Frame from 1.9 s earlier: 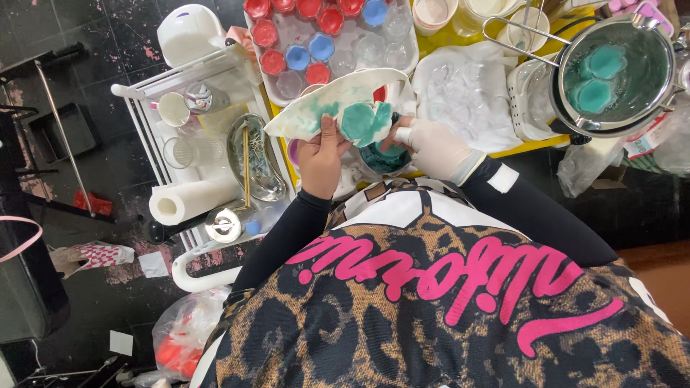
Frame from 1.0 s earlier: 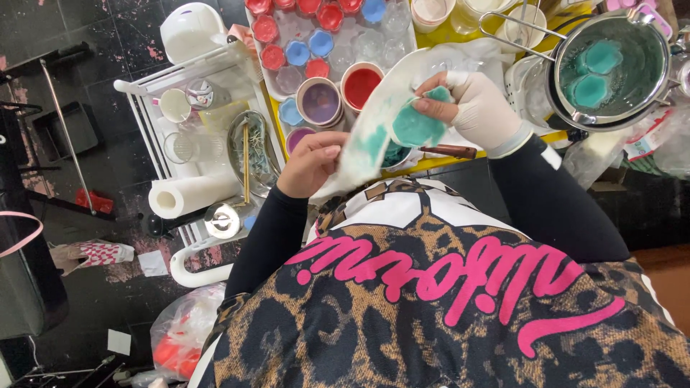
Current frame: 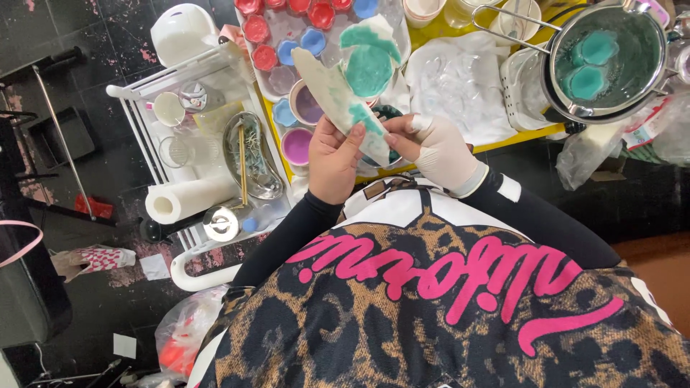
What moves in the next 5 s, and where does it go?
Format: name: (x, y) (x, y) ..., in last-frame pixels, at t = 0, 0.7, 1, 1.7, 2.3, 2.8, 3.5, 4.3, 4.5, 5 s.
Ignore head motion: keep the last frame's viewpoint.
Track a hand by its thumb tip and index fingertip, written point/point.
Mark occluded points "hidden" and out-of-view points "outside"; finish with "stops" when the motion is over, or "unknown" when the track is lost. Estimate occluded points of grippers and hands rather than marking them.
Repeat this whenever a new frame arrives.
white paper sheet with teal wax patches: (350, 89) (348, 91) (350, 90) (349, 94) (354, 96) (363, 100) (359, 100) (357, 100) (355, 100) (349, 101)
left hand: (357, 128)/(354, 109) (372, 135)/(357, 109) (373, 133)/(364, 112) (376, 139)/(377, 125) (385, 155)/(367, 112) (386, 161)/(379, 123) (383, 155)/(369, 107) (386, 152)/(369, 111) (386, 152)/(372, 112) (387, 151)/(382, 132)
right hand: (389, 143)/(379, 133) (388, 142)/(382, 135) (390, 140)/(388, 135) (390, 140)/(391, 142) (389, 144)/(392, 128) (390, 157)/(389, 150) (391, 151)/(387, 145) stops

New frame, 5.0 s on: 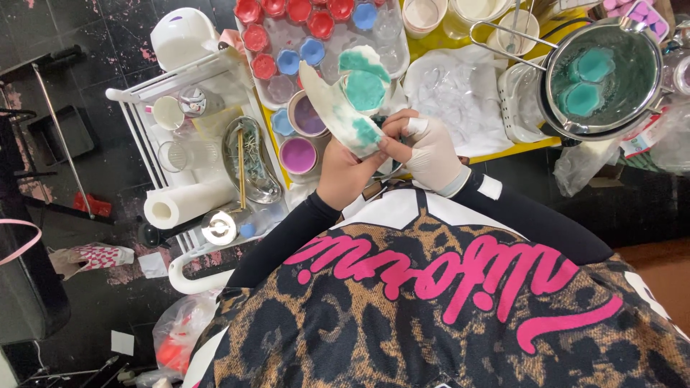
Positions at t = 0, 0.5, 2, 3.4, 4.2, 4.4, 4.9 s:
white paper sheet with teal wax patches: (349, 102) (347, 100) (360, 103) (313, 98) (315, 100) (316, 100) (340, 103)
left hand: (387, 152)/(382, 133) (383, 150)/(372, 121) (389, 165)/(381, 122) (357, 142)/(342, 118) (359, 144)/(359, 127) (359, 143)/(360, 127) (373, 155)/(369, 135)
right hand: (383, 146)/(383, 143) (379, 151)/(371, 144) (385, 156)/(367, 147) (391, 156)/(394, 147) (392, 155)/(393, 147) (393, 159)/(392, 148) (394, 128)/(398, 131)

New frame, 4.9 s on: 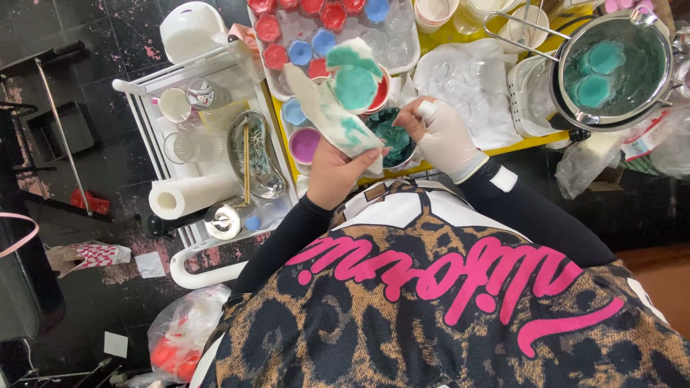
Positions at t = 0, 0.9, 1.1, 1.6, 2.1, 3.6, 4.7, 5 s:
white paper sheet with teal wax patches: (341, 100) (354, 115) (354, 118) (355, 122) (354, 123) (357, 115) (375, 118) (376, 116)
left hand: (374, 152)/(370, 133) (363, 133)/(370, 132) (366, 134)/(374, 130) (367, 137)/(378, 127) (364, 136)/(375, 126) (361, 133)/(369, 126) (370, 128)/(378, 121) (370, 127)/(379, 121)
right hand: (395, 125)/(400, 128) (400, 146)/(396, 142) (398, 143)/(397, 141) (396, 142)/(399, 139) (392, 143)/(391, 140) (388, 139)/(387, 133) (385, 133)/(392, 129) (388, 130)/(396, 124)

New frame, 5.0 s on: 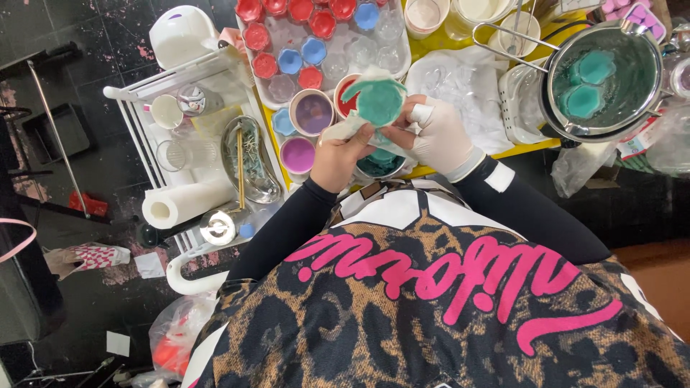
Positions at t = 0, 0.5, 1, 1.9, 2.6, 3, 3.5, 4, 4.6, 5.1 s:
left hand: (368, 128)/(377, 122) (359, 126)/(365, 124) (367, 130)/(371, 127) (363, 125)/(368, 118) (363, 121)/(368, 112) (355, 120)/(360, 111) (362, 119)/(367, 113) (367, 124)/(367, 115) stops
right hand: (386, 131)/(394, 125) (384, 133)/(388, 127) (379, 140)/(395, 134) (387, 141)/(398, 137) stops

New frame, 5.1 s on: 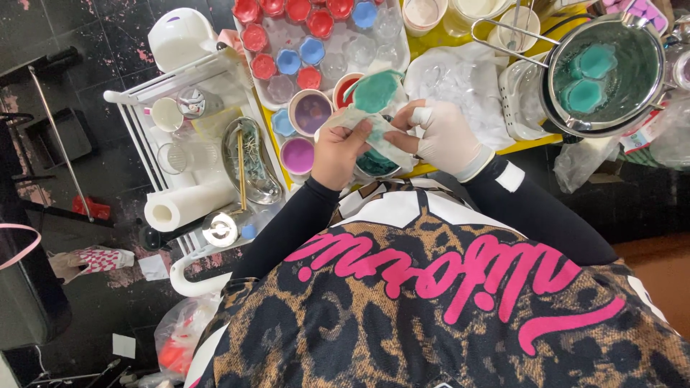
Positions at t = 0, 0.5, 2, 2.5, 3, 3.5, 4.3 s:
right hand: (390, 139)/(402, 131) (387, 132)/(403, 127) (382, 138)/(399, 130) (390, 142)/(392, 132) (384, 141)/(397, 131) (388, 141)/(389, 130) (391, 142)/(388, 129)

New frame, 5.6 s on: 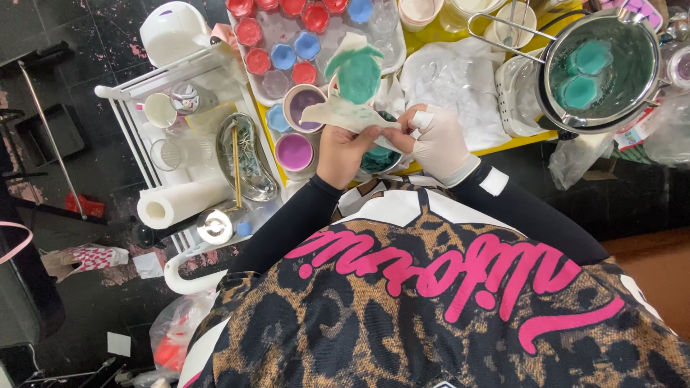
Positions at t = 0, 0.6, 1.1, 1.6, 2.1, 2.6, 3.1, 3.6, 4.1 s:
white paper sheet with teal wax patches: (353, 95) (346, 98) (350, 101) (352, 103) (346, 104) (343, 102) (341, 96) (334, 91) (336, 93)
left hand: (376, 129)/(378, 122) (372, 127)/(374, 120) (375, 132)/(377, 122) (373, 130)/(377, 121) (369, 128)/(375, 122) (365, 122)/(374, 116) (353, 118)/(367, 110) (348, 116)/(358, 105) (346, 118)/(359, 111)
right hand: (390, 136)/(400, 135) (398, 135)/(401, 129) (392, 137)/(401, 135) (389, 138)/(402, 134) (387, 140)/(398, 134) (393, 147)/(406, 125) (387, 156)/(381, 147) (387, 145)/(376, 129) (391, 147)/(387, 144)

